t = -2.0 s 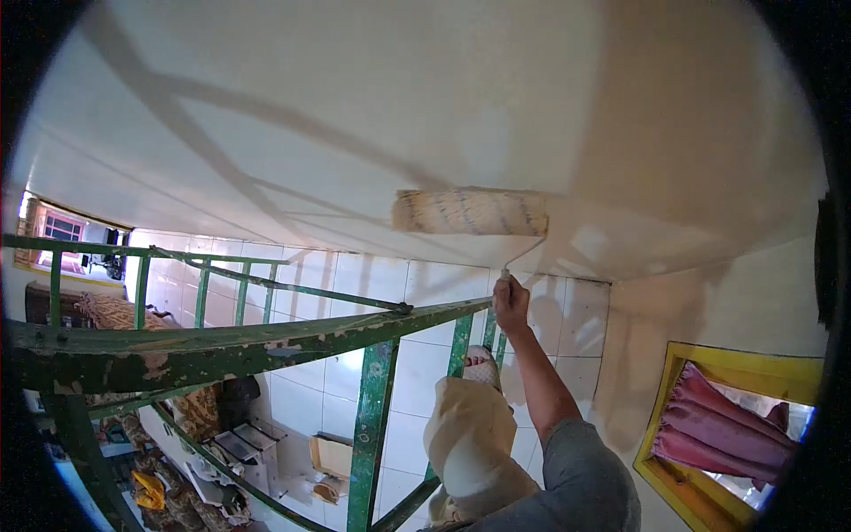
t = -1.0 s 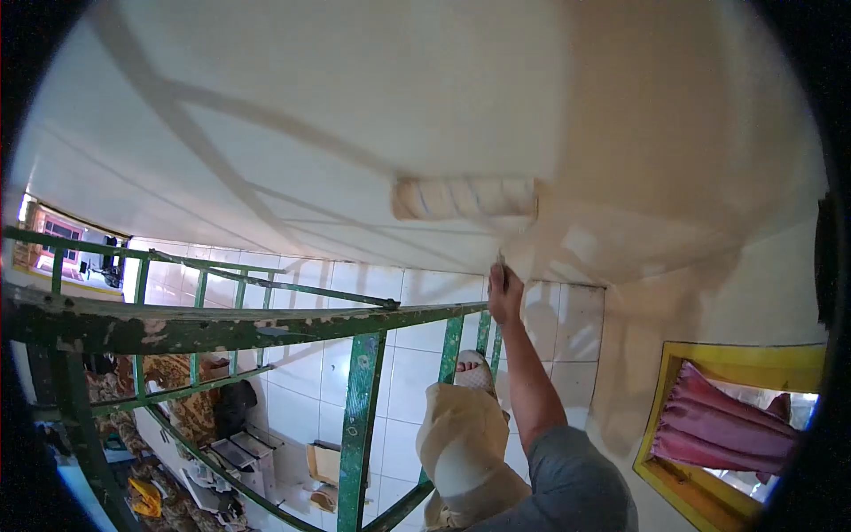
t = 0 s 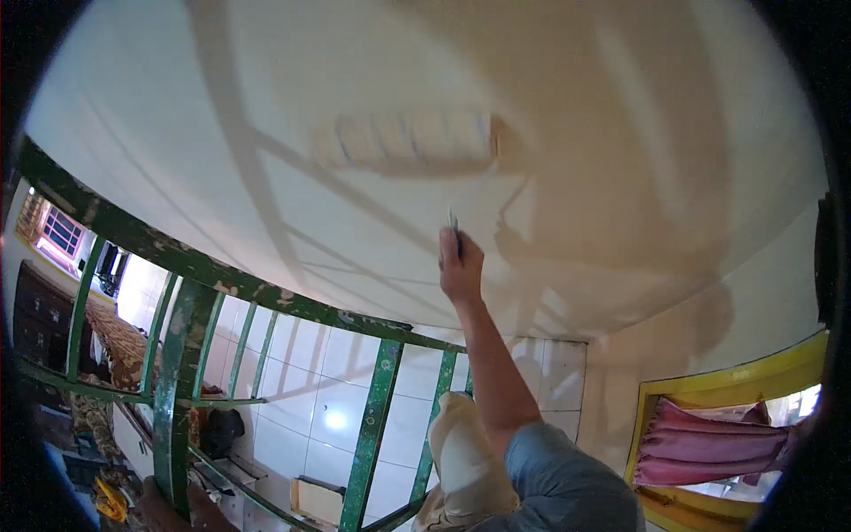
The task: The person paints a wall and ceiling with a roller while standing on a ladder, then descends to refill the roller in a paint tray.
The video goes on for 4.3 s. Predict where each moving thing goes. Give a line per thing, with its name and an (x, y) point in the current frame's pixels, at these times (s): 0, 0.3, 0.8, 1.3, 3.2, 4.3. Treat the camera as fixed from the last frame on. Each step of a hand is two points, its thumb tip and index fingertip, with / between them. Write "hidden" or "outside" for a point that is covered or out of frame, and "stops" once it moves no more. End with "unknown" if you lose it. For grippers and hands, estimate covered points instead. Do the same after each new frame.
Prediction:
large paint roller with blue handle: (407, 140) (402, 136) (408, 160) outside (693, 346) (619, 434)
left hand: (192, 478)/(150, 475) (185, 480)/(146, 471) (180, 485)/(139, 471) (184, 499)/(142, 488) outside/(161, 524) (175, 451)/(140, 439)
right hand: (443, 231)/(445, 249) (437, 234)/(435, 259) (435, 248)/(430, 276) (423, 90)/(421, 141) (621, 412)/(619, 419) (592, 469)/(593, 475)

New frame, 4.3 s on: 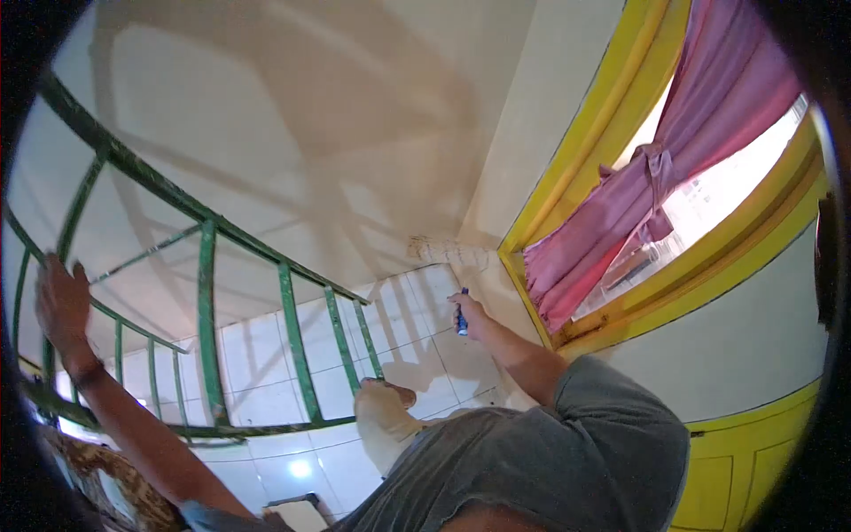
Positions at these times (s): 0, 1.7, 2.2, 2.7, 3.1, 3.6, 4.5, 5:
large paint roller with blue handle: (449, 253) hidden (334, 521) outside outside outside outside outside

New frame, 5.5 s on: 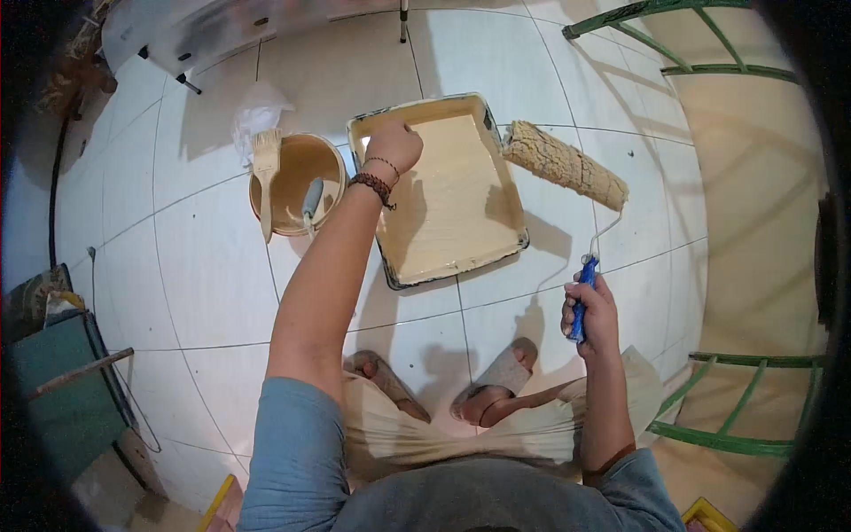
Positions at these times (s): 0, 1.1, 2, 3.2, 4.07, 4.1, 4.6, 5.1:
large paint roller with blue handle: (566, 165) (573, 252) (574, 244) stops
paint tray coated in beige paint: (441, 192) (443, 188) (447, 177) (444, 173) stops
left hand: (414, 131)/(408, 134) (410, 97)/(403, 95) (425, 75)/(420, 74) (420, 72)/(414, 70) (416, 70)/(409, 67) stops
right hand: (571, 286)/(578, 283) (571, 361)/(581, 353) (573, 355)/(582, 348) stops

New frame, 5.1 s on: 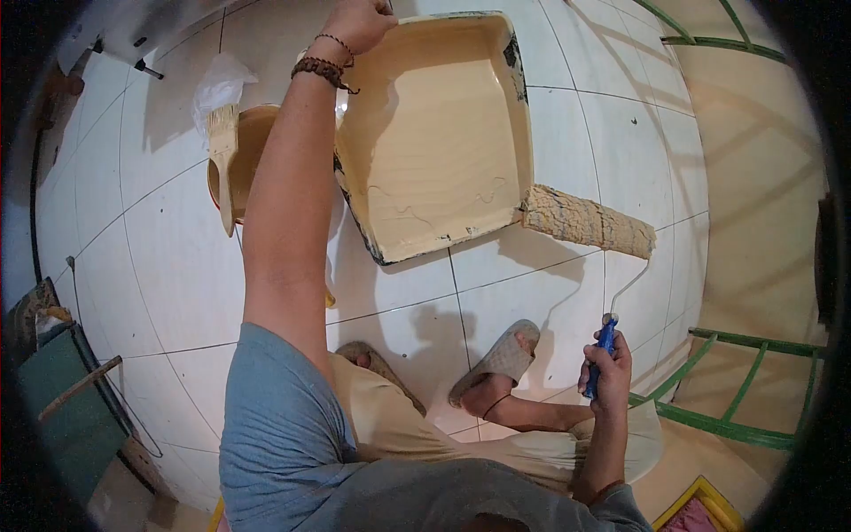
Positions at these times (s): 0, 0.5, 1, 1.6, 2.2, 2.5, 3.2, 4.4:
left hand: (391, 22)/(381, 24) (388, 24)/(380, 22) (378, 34)/(372, 31) (392, 18)/(388, 17) (390, 16)/(387, 18) (394, 15)/(392, 17) (396, 9)/(392, 11) (398, 7)/(395, 11)

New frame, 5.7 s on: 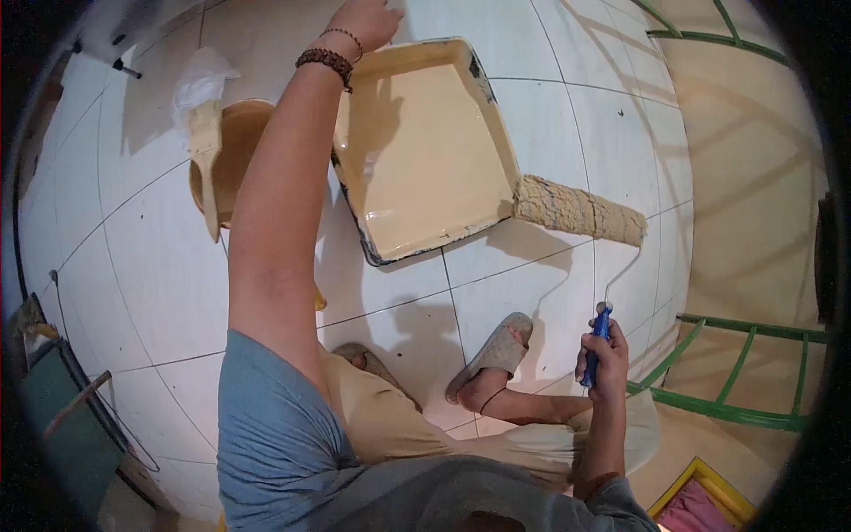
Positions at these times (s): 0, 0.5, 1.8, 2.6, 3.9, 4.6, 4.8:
large paint roller with blue handle: (580, 210) (586, 118) (436, 121) (405, 121) (413, 145) (428, 187) (429, 196)
left hand: (391, 14)/(375, 15) (186, 33)/(183, 24) (407, 261)/(419, 272) (436, 248)/(441, 246) (442, 245)/(451, 248) (432, 250)/(449, 247) (436, 254)/(450, 248)
right hand: (588, 335)/(593, 324) (654, 274)/(635, 270) (513, 183)/(507, 203) (470, 171)/(469, 190) (474, 212)/(482, 222) (488, 254)/(495, 261) (491, 265)/(497, 272)

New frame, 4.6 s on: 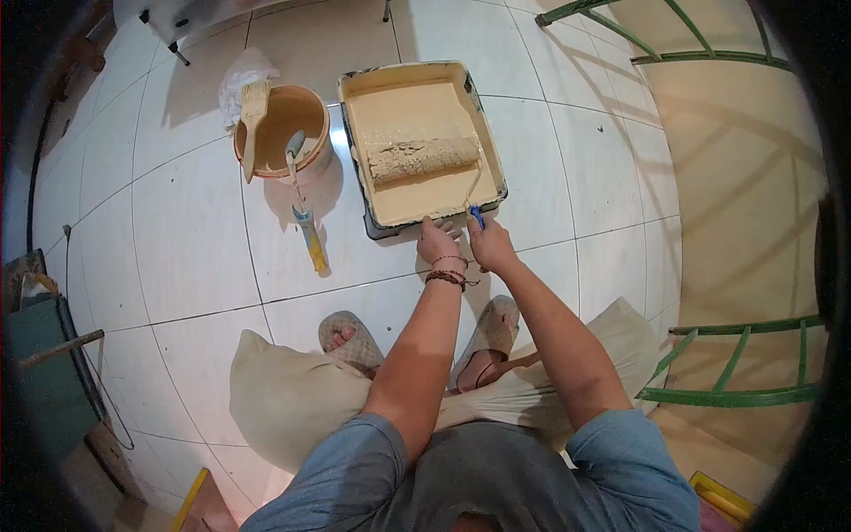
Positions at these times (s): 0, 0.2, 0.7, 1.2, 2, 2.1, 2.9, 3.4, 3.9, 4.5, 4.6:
large paint roller with blue handle: (424, 160) (424, 166) (432, 181) (432, 191) (435, 198) (435, 196) (414, 130) (431, 190) (435, 196) (412, 133) (409, 124)
right hand: (471, 215)/(480, 229) (474, 225)/(481, 238) (479, 243)/(489, 256) (484, 249)/(491, 270) (483, 259)/(492, 272) (482, 255)/(492, 270) (457, 177)/(470, 195) (489, 235)/(501, 261) (493, 239)/(512, 263) (465, 173)/(483, 200) (464, 166)/(479, 194)

